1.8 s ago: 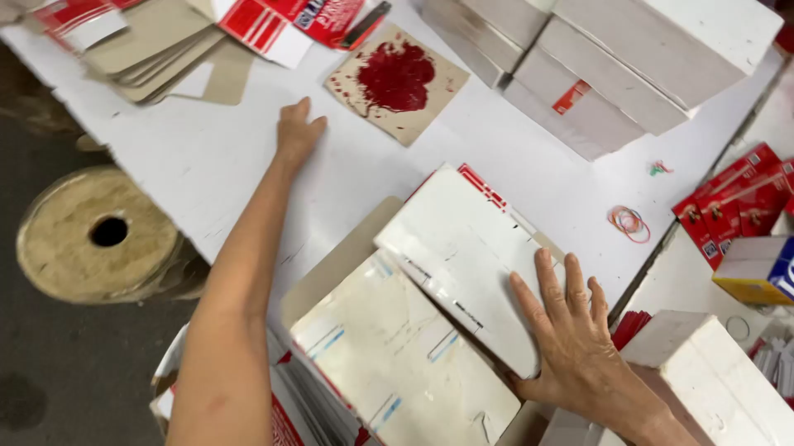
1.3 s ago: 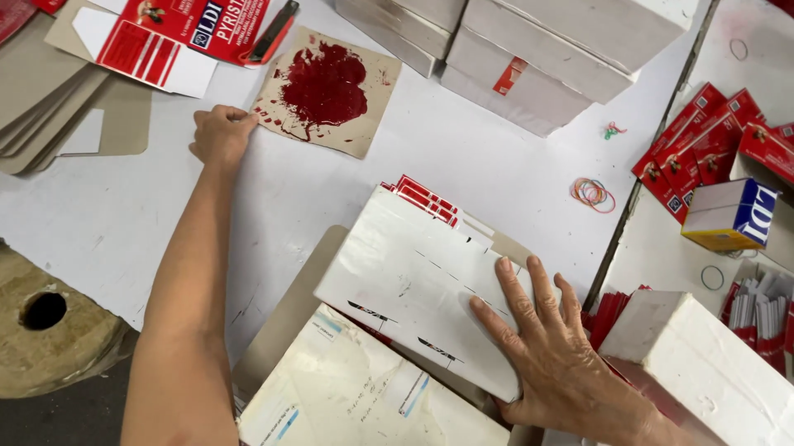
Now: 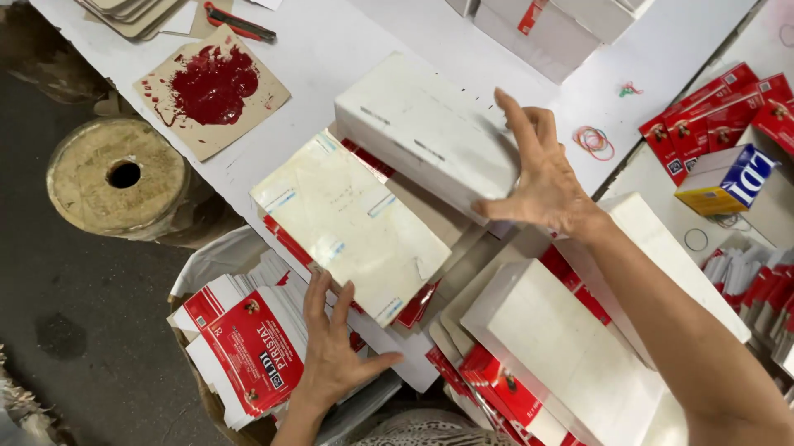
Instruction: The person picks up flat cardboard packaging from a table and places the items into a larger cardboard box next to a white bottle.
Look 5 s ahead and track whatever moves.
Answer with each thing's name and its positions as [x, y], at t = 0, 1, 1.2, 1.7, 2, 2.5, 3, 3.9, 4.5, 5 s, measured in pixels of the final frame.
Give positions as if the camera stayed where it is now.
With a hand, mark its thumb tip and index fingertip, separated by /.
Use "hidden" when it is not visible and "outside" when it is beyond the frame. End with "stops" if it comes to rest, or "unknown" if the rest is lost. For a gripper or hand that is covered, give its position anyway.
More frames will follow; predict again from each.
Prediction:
white block with black marks: [428, 136] [571, 105] [560, 91] [546, 92] [546, 92] [546, 92] [546, 92] hidden hidden hidden
cream block with blue labels and a red side: [350, 225] [350, 227] [354, 225] [343, 209] [349, 192] [431, 55] [471, 33] hidden hidden hidden
stack of flat red and beige cartons: [416, 204] [416, 204] [416, 204] [416, 204] [416, 204] [416, 204] [416, 204] [385, 188] [403, 176] [393, 181]
left hand: [403, 360]/[348, 284] [395, 314]/[351, 280] [401, 313]/[330, 271] [382, 287]/[366, 249] [397, 258]/[382, 205] [414, 240]/[354, 186] [416, 244]/[354, 188] [386, 232]/[396, 174] [316, 108]/[320, 119] [248, 109]/[289, 133]
right hand: [478, 213]/[499, 92] [527, 69]/[573, 12] [515, 51]/outside [452, 288]/[370, 211] [417, 262]/[397, 226] outside outside [460, 147]/[526, 103] [448, 151]/[549, 120] [527, 173]/[601, 128]

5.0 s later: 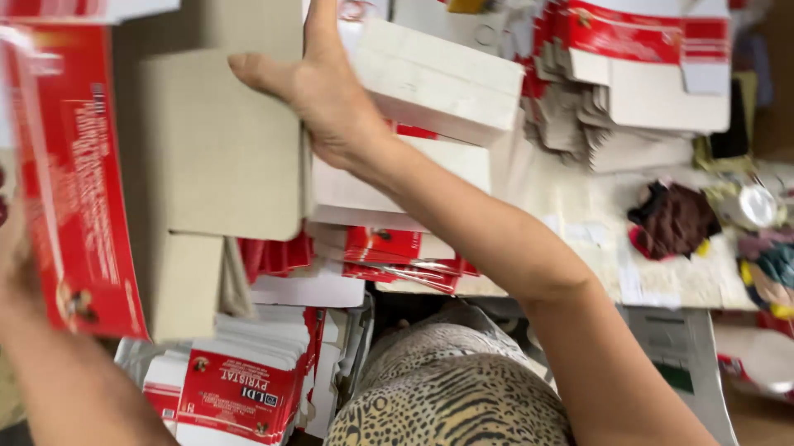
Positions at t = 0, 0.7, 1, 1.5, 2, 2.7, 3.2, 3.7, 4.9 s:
stack of flat red and beige cartons: [155, 161] outside outside outside outside [749, 193] outside outside outside
left hand: [24, 202]/[102, 196] [593, 289]/[573, 199] [703, 268]/[701, 191] [665, 269]/[674, 249] [636, 204]/[611, 179] [548, 227]/[542, 216] [604, 214]/[574, 193] [613, 225]/[582, 200] [602, 221]/[574, 210]
right hand: [246, 65]/outside outside/[779, 133] outside [783, 200]/[762, 176] outside outside/[785, 173] outside outside outside

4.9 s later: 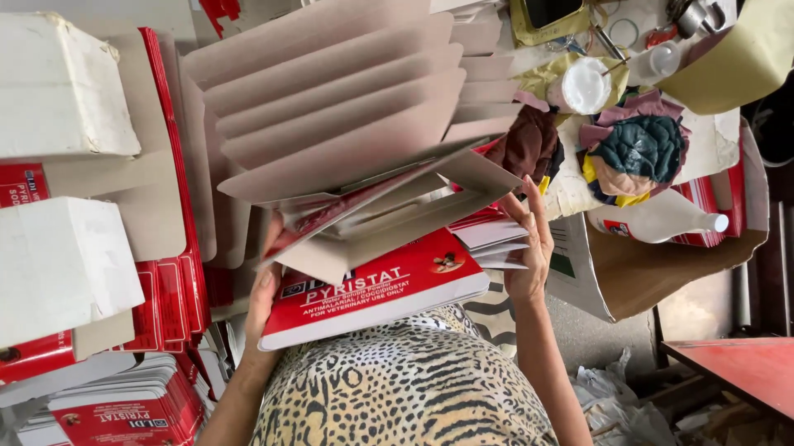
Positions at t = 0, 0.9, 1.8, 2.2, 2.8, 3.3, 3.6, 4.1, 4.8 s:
stack of flat red and beige cartons: [372, 186] [379, 181] [370, 214] [354, 207] [435, 255] [444, 280] [669, 348] outside outside
white plastic glue jug with red label: [651, 218] [651, 218] [651, 218] [651, 218] [651, 218] [651, 218] [651, 218] [663, 260] [661, 250]
left hand: [261, 267]/[277, 235] [243, 281]/[268, 234] [329, 288]/[304, 247] [320, 230]/[292, 200] [377, 240]/[334, 189] [383, 292]/[370, 280] [580, 331]/[577, 307] outside outside
right hand: [534, 216]/[535, 180] [545, 230]/[539, 194] [531, 256]/[545, 220] [536, 114]/[550, 81] [545, 255]/[549, 220] [593, 275]/[601, 238] [739, 319]/[729, 272] [686, 242]/[742, 234] [707, 244]/[771, 248]

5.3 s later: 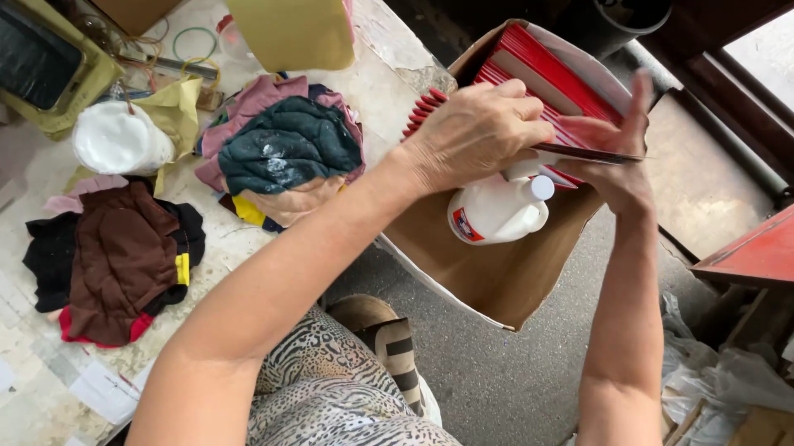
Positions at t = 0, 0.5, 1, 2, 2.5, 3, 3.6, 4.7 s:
stack of flat red and beige cartons: [527, 142] [537, 128] [506, 141] [407, 242] stops
left hand: [532, 144]/[543, 128] [532, 138]/[548, 58] [423, 157]/[408, 91] [199, 400]/[176, 372] outside unknown
right hand: [556, 158]/[648, 78] [543, 142]/[549, 129] [525, 133]/[523, 114] [479, 166]/[493, 134] outside outside outside outside

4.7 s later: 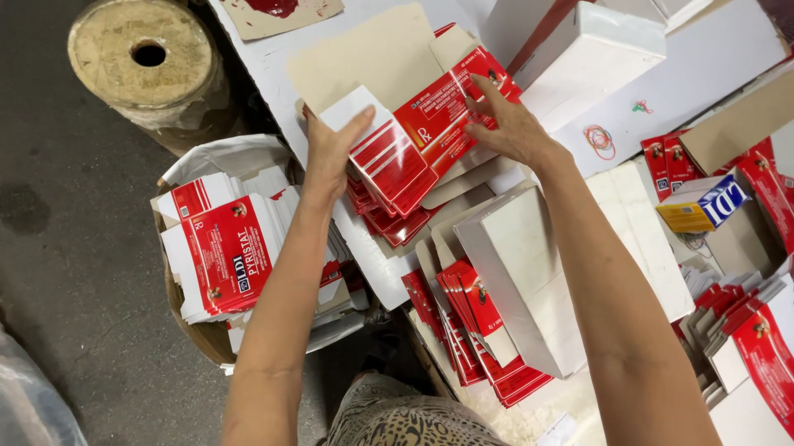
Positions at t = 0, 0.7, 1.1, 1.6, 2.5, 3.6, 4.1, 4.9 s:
stack of flat red and beige cartons: [403, 114] [412, 110] [436, 102] [608, 251] outside outside [657, 445] [649, 423]
left hand: [365, 112]/[337, 84] [346, 117]/[340, 99] [359, 108]/[351, 80] [620, 241]/[607, 209] [639, 416]/[633, 381] [641, 394]/[633, 354] [636, 416]/[645, 382] [570, 404]/[564, 386]
right hand: [466, 133]/[473, 76] [542, 101]/[580, 36] [698, 107]/[737, 65] outside outside outside outside outside

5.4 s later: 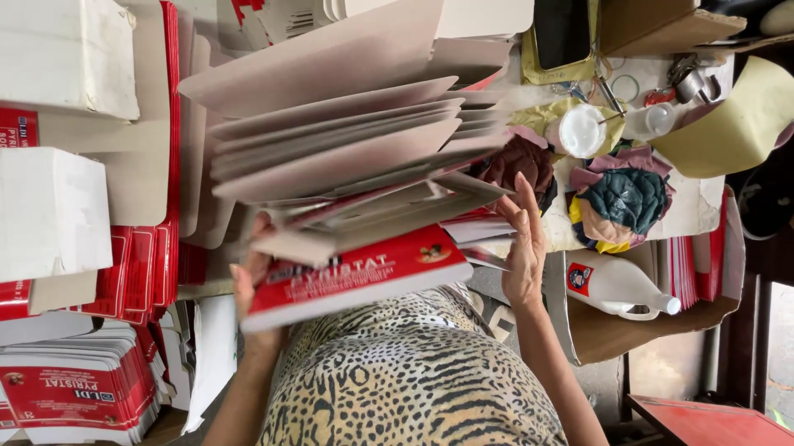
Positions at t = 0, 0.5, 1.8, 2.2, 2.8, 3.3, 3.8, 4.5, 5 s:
stack of flat red and beige cartons: [360, 173] [352, 157] [340, 236] [355, 284] [345, 241] [555, 292] outside outside outside
white plastic glue jug with red label: [617, 285] [617, 285] [617, 285] [617, 285] [617, 285] [617, 285] [617, 285] [617, 285] [767, 326]
left hand: [232, 271]/[263, 234] [214, 283]/[239, 236] [280, 372]/[201, 273] [293, 341]/[188, 254] [254, 289]/[240, 274] [409, 331]/[398, 298] [645, 356]/[671, 328] [656, 285]/[670, 271] [706, 351]/[701, 332]
right hand: [527, 214]/[523, 181] [523, 219]/[525, 183] [398, 112]/outside [411, 265]/[380, 195] [543, 270]/[608, 234] [579, 347]/[559, 314] outside outside outside

